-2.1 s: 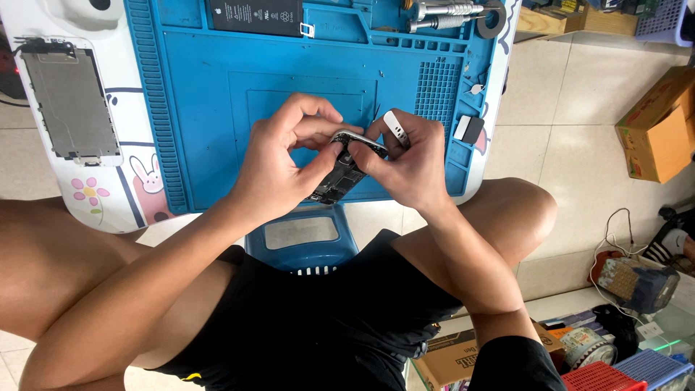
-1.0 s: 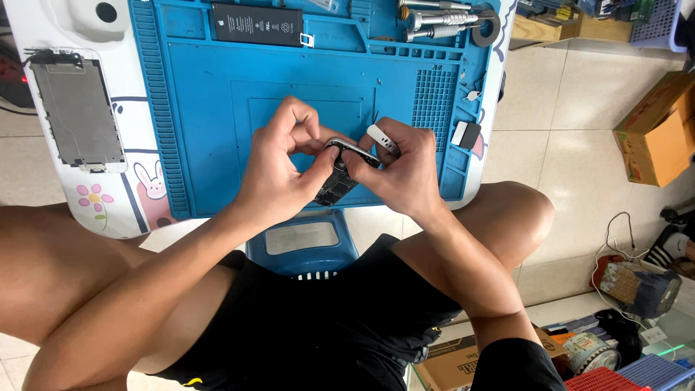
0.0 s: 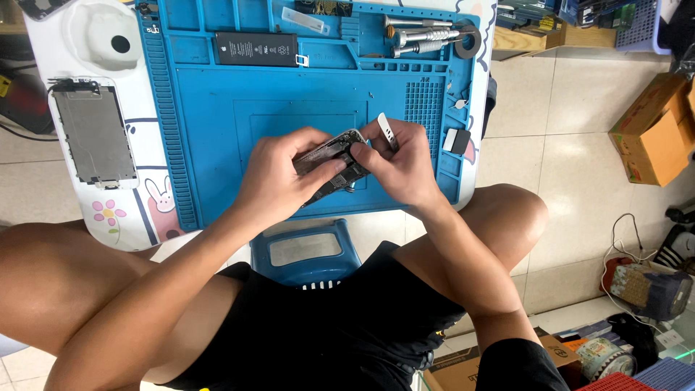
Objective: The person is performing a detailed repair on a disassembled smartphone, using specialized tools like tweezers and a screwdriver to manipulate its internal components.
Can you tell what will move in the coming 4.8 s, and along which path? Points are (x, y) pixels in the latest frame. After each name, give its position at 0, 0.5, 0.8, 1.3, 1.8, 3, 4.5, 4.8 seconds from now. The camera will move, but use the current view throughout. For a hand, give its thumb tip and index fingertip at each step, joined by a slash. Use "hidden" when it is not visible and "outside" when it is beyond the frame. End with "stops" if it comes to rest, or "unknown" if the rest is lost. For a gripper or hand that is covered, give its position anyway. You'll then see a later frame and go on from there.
silver metal tweezers: (389, 134) (382, 136) (382, 138) (378, 147) (378, 138) (381, 151) (374, 158) (380, 148)
left hand: (341, 162)/(337, 146) (338, 157)/(336, 159) (336, 152)/(335, 159) (343, 154)/(336, 165) (338, 153)/(336, 161) (334, 149)/(330, 157) stops

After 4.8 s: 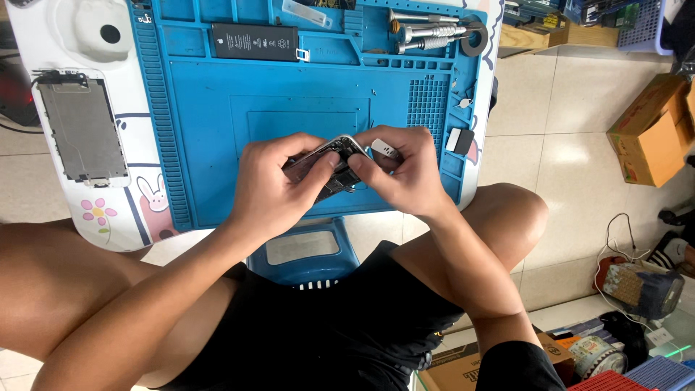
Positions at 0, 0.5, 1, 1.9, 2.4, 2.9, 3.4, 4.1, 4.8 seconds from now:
opened smartphone body: (327, 167) (328, 167) (337, 168) (343, 173) (343, 172) (338, 175) (331, 177) (330, 187) (305, 167)
silver metal tweezers: (387, 151) (388, 163) (394, 163) (384, 167) (383, 166) (385, 171) (375, 181) (364, 140) (359, 168)
left hand: (334, 151)/(336, 160) (340, 156)/(337, 163) (342, 156)/(352, 162) (339, 167)/(348, 166) (343, 165)/(349, 165) (341, 164)/(352, 169) (341, 166)/(344, 174) (335, 147)/(329, 171) (287, 115)/(275, 153)
right hand: (347, 157)/(348, 157) (349, 161)/(345, 154) (348, 158)/(349, 154) (343, 169)/(349, 163) (340, 169)/(350, 164) (345, 165)/(354, 169) (341, 170)/(349, 174) (335, 156)/(337, 153) (327, 182)/(331, 183)

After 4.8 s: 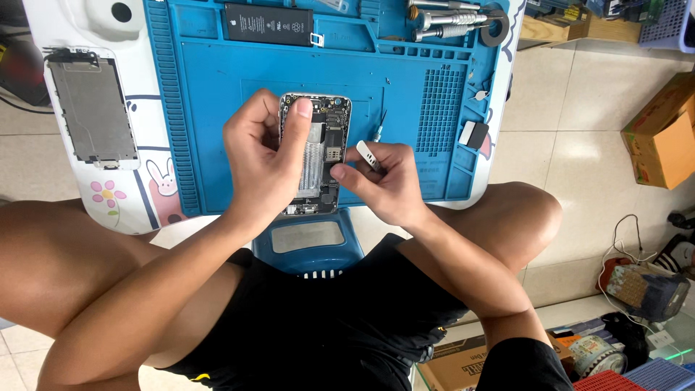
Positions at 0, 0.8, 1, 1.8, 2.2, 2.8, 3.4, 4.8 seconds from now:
silver metal tweezers: (369, 157) (357, 163) (371, 160) (382, 169) (378, 168) (389, 179) (388, 178) (386, 173)
left hand: (299, 100)/(286, 139) (332, 115)/(320, 129) (351, 124)/(333, 134) (346, 137)/(340, 142) (346, 141)/(340, 138) (346, 158)/(343, 143) (346, 159)/(340, 151) (340, 152)/(347, 131)
right hand: (336, 171)/(341, 172) (330, 175)/(358, 190) (339, 170)/(359, 187) (349, 173)/(364, 192) (348, 175)/(360, 191) (353, 189)/(366, 200) (354, 191)/(365, 201) (353, 189)/(365, 195)

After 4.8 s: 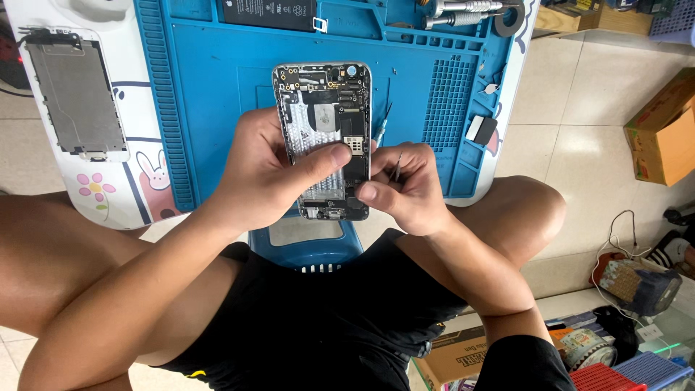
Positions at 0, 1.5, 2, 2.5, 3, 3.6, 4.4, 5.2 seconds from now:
opened smartphone body: (325, 141) (325, 137) (322, 140) (322, 123) (332, 130) (349, 146) (360, 158) (295, 113)
silver metal tweezers: (395, 173) (391, 167) (392, 163) (381, 146) (441, 111) (462, 128) stops
left hand: (348, 151)/(355, 127) (347, 146)/(357, 119) (346, 152)/(361, 124) (351, 142)/(353, 124) (352, 138)/(342, 139) (359, 119)/(327, 158) (368, 145)/(351, 144) (270, 46)/(266, 39)
right hand: (359, 189)/(371, 194) (354, 180)/(362, 191) (355, 174)/(362, 187) (352, 155)/(355, 171) (448, 110)/(446, 111) (377, 118)/(371, 85) (368, 121)/(367, 128) (400, 134)/(391, 138)

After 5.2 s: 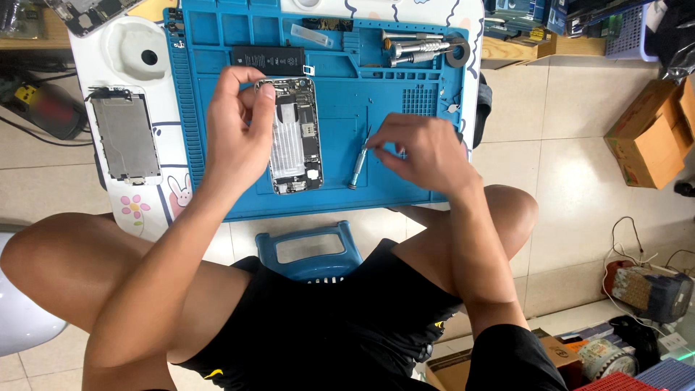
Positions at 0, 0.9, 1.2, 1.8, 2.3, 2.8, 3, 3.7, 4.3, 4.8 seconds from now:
opened smartphone body: (291, 135) (313, 183) (351, 251) (344, 256) (341, 256) (335, 250) (318, 213) (299, 152) (311, 146) (318, 143)
teal precision screwdriver: (359, 161) (386, 128) (366, 117) (263, 135) (260, 137) (283, 117) (374, 71) (384, 115) (388, 111) (360, 110)
left hand: (271, 87)/(267, 83) (297, 168)/(297, 146) (339, 227)/(352, 203) (333, 221)/(348, 207) (331, 222)/(348, 210) (325, 216)/(342, 202) (298, 182)/(310, 167) (291, 166)/(265, 123) (319, 168)/(305, 128) (318, 164)/(320, 137)
right hand: (375, 146)/(369, 150) (381, 131)/(388, 113) (360, 124)/(364, 93) (256, 139)/(267, 105) (251, 140)/(262, 102) (275, 121)/(300, 77) (360, 79)/(414, 36) (385, 117)/(418, 85) (390, 115)/(425, 86) (363, 115)/(392, 94)

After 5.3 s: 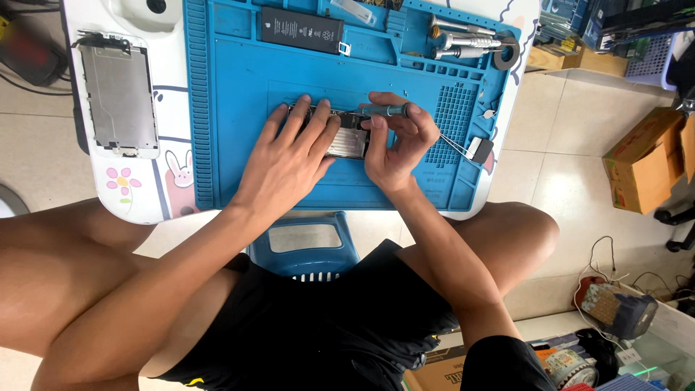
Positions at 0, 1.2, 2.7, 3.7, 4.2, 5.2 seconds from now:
teal precision screwdriver: (379, 111) (391, 106) (364, 116) (356, 111) (349, 116) (355, 115)
left hand: (333, 157)/(337, 121) (330, 122)/(333, 120) (328, 127)/(334, 120) (329, 130)/(334, 123) (333, 126)/(336, 119) (328, 131)/(336, 122)
right hand: (380, 117)/(414, 104) (391, 114)/(426, 102) (363, 124)/(386, 115) (355, 112)/(360, 100) (347, 115)/(345, 109) (353, 114)/(356, 101)

